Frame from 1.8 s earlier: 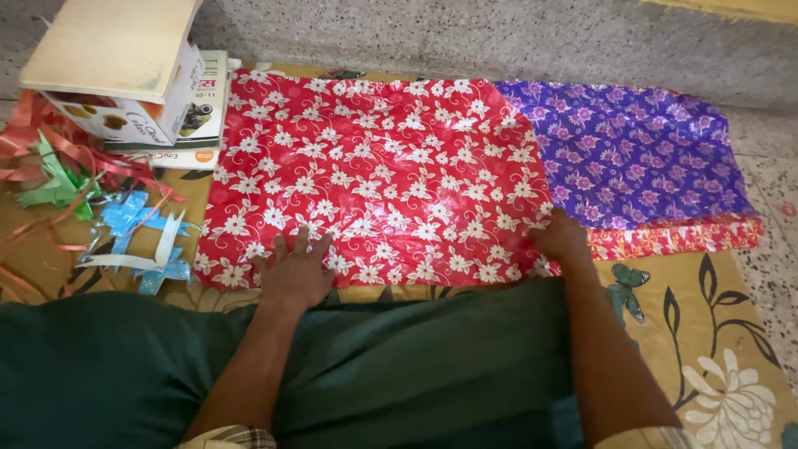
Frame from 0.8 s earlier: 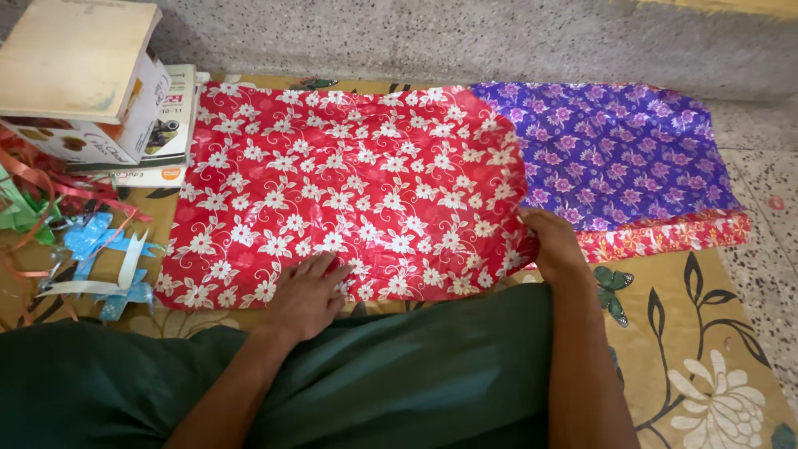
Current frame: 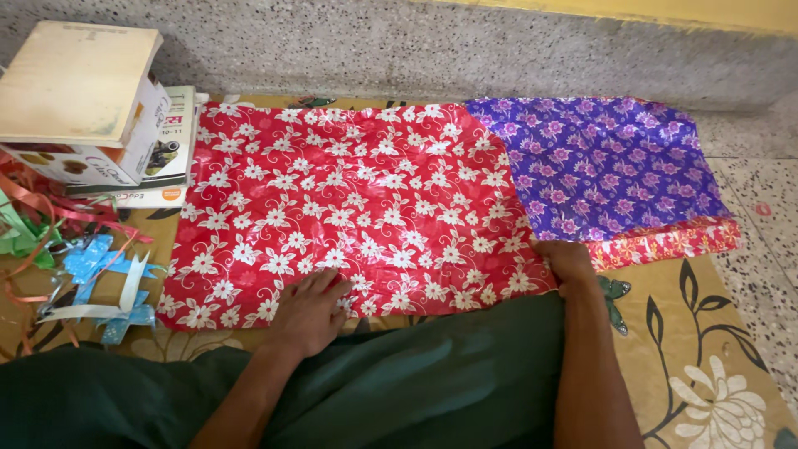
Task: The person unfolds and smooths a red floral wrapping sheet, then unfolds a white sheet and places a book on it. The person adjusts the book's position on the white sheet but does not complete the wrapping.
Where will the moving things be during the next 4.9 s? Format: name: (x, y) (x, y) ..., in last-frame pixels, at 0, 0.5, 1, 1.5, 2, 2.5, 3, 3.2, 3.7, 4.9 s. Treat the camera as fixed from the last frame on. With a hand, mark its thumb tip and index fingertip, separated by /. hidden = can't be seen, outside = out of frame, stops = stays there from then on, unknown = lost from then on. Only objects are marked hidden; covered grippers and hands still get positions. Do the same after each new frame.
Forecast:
red floral wrapping sheet with white back: (353, 210) (354, 204) (351, 209) (347, 210) (348, 211) (348, 209) (356, 200) (361, 195) (354, 201) (360, 191)
left hand: (343, 311)/(347, 282) (378, 255)/(373, 221) (455, 263)/(447, 230) (451, 261)/(442, 229) (453, 254)/(443, 225) (457, 220)/(451, 201) (459, 217)/(450, 200) (457, 214)/(451, 197) (457, 216)/(456, 196) (458, 189)/(455, 164)
right hand: (537, 245)/(536, 247) (530, 251)/(533, 245) (537, 230)/(532, 238) (541, 234)/(544, 237) (539, 241)/(549, 250) (542, 209)/(545, 224) (527, 188)/(518, 212) (523, 192)/(515, 206) (522, 211)/(527, 214) (462, 209)/(467, 205)

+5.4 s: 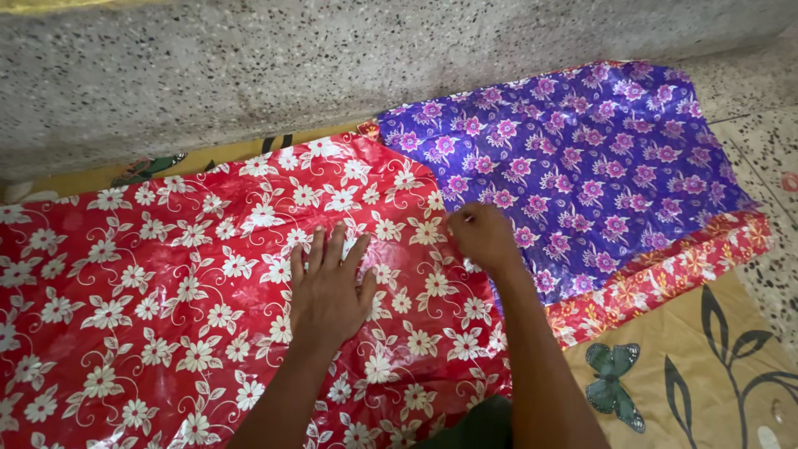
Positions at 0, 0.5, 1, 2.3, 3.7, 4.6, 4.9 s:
red floral wrapping sheet with white back: (222, 314) (225, 309) (229, 306) (228, 298) stops
left hand: (371, 270)/(363, 231) (370, 268)/(363, 230) (370, 267)/(361, 231) (372, 247)/(356, 231) (387, 228)/(370, 191) (381, 231)/(363, 193) (381, 231)/(364, 194)
right hand: (450, 219)/(452, 219) (442, 195)/(447, 224) (449, 190)/(451, 195) (423, 199)/(418, 194) (406, 122)/(407, 157) (354, 181)/(352, 177) (380, 162)/(380, 140)

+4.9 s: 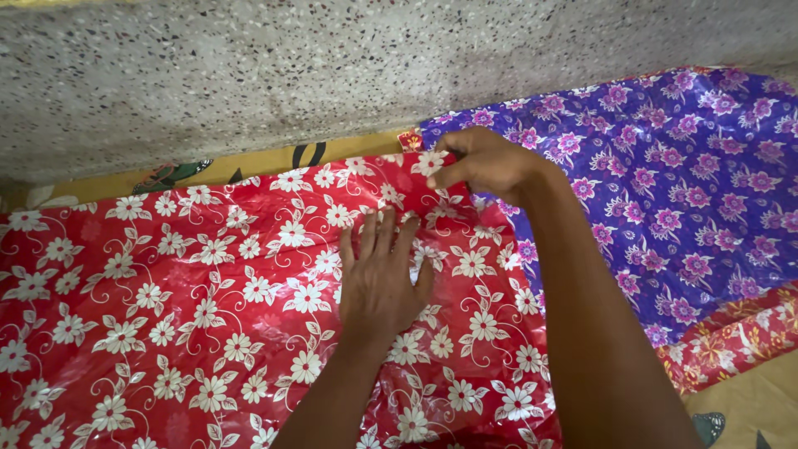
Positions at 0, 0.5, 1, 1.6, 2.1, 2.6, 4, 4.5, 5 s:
left hand: (425, 259)/(408, 215) (426, 259)/(408, 215) (429, 259)/(411, 213) (428, 256)/(400, 209) (426, 255)/(402, 210) (379, 219)/(356, 179) (327, 172)/(322, 163) (335, 224)/(323, 187) (242, 229)/(206, 188)
right hand: (429, 181)/(429, 153) (465, 159)/(474, 143) (478, 151)/(487, 149) (406, 202)/(421, 160) (428, 193)/(452, 149) (429, 196)/(452, 151) stops

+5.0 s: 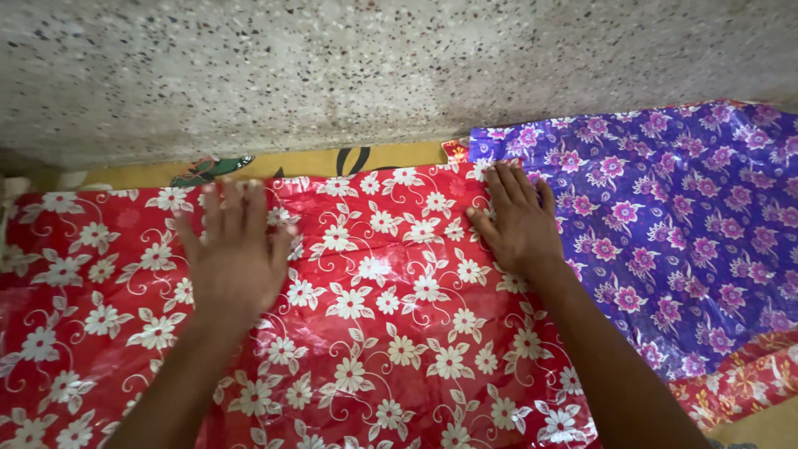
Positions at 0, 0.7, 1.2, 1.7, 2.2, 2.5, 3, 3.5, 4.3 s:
red floral wrapping sheet with white back: (297, 312) (287, 320) (283, 315) (283, 309) (299, 317) (310, 323) (312, 312) (304, 317) (292, 319)
left hand: (287, 225)/(253, 181) (301, 291)/(273, 240) (301, 290)/(274, 239) (301, 288)/(275, 239) (308, 293)/(279, 243) (304, 297)/(277, 245) (309, 293)/(281, 243) (315, 282)/(295, 244) (313, 236)/(286, 188)
right hand: (471, 210)/(493, 169) (478, 181)/(497, 147) (409, 222)/(426, 178) (489, 202)/(513, 159) (469, 226)/(489, 182) (484, 228)/(506, 189) (339, 307)/(362, 248) (336, 312)/(358, 258) (330, 311)/(352, 256)

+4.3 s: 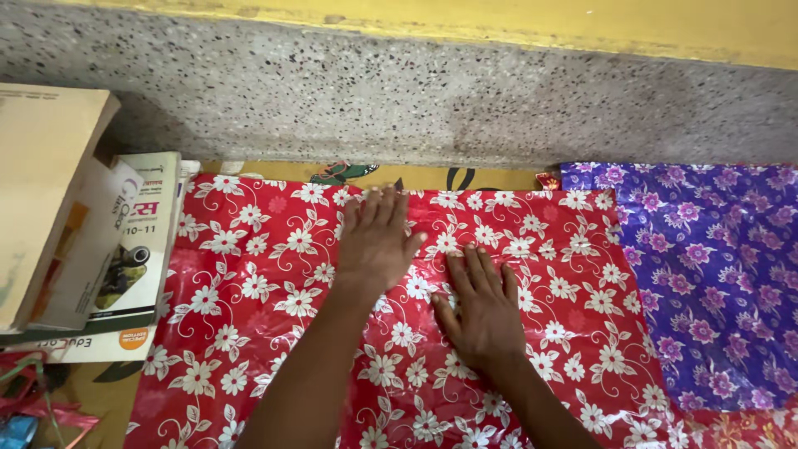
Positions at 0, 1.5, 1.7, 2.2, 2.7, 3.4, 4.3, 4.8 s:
red floral wrapping sheet with white back: (399, 299) (403, 301) (400, 302) (393, 306) (387, 309) (403, 338) (400, 360) (390, 336)
left hand: (423, 231)/(400, 188) (268, 201)/(230, 175) (267, 203)/(227, 177) (325, 308)/(294, 264) (318, 313)/(288, 268) (340, 391)/(308, 339) outside/(340, 432) outside/(283, 410)
right hand: (437, 295)/(455, 251) (438, 294)/(457, 250) (438, 294)/(456, 252) (442, 292)/(452, 253) (450, 319)/(463, 274) (528, 320)/(563, 280) outside/(517, 413) outside/(566, 433)

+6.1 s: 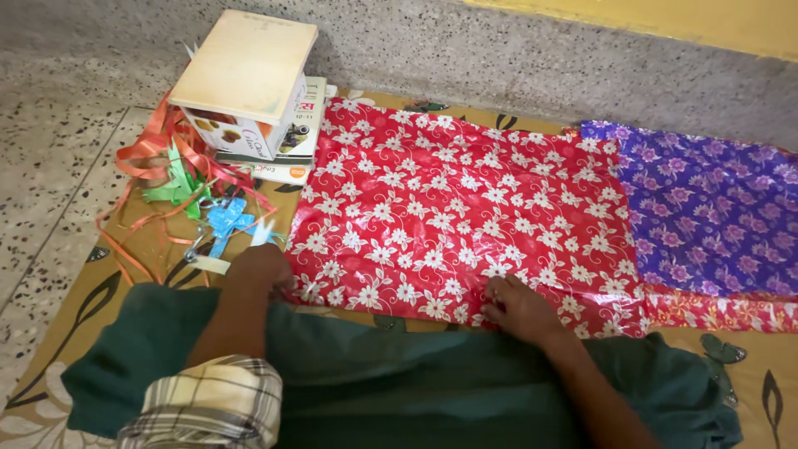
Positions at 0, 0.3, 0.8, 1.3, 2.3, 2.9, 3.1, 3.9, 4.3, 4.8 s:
red floral wrapping sheet with white back: (464, 215) (456, 209) (459, 212) (445, 213) (437, 215) (409, 217) (405, 219) (412, 217) (416, 222) (420, 223)
left hand: (287, 289)/(276, 283) (275, 273)/(265, 276) (309, 244)/(305, 221) (375, 302)/(383, 264) (404, 261)/(402, 252) (412, 255)/(413, 257) (409, 251)/(412, 246) (402, 277)/(411, 257) (388, 247)/(422, 242) (393, 232)/(421, 226)
right hand: (483, 311)/(491, 295) (484, 311)/(491, 295) (486, 308)/(487, 297) (588, 281)/(612, 264) (497, 259)/(496, 224) (397, 311)/(398, 274) (400, 329)/(400, 287) (456, 326)/(457, 294) (481, 326)/(479, 309) (467, 331)/(463, 318)

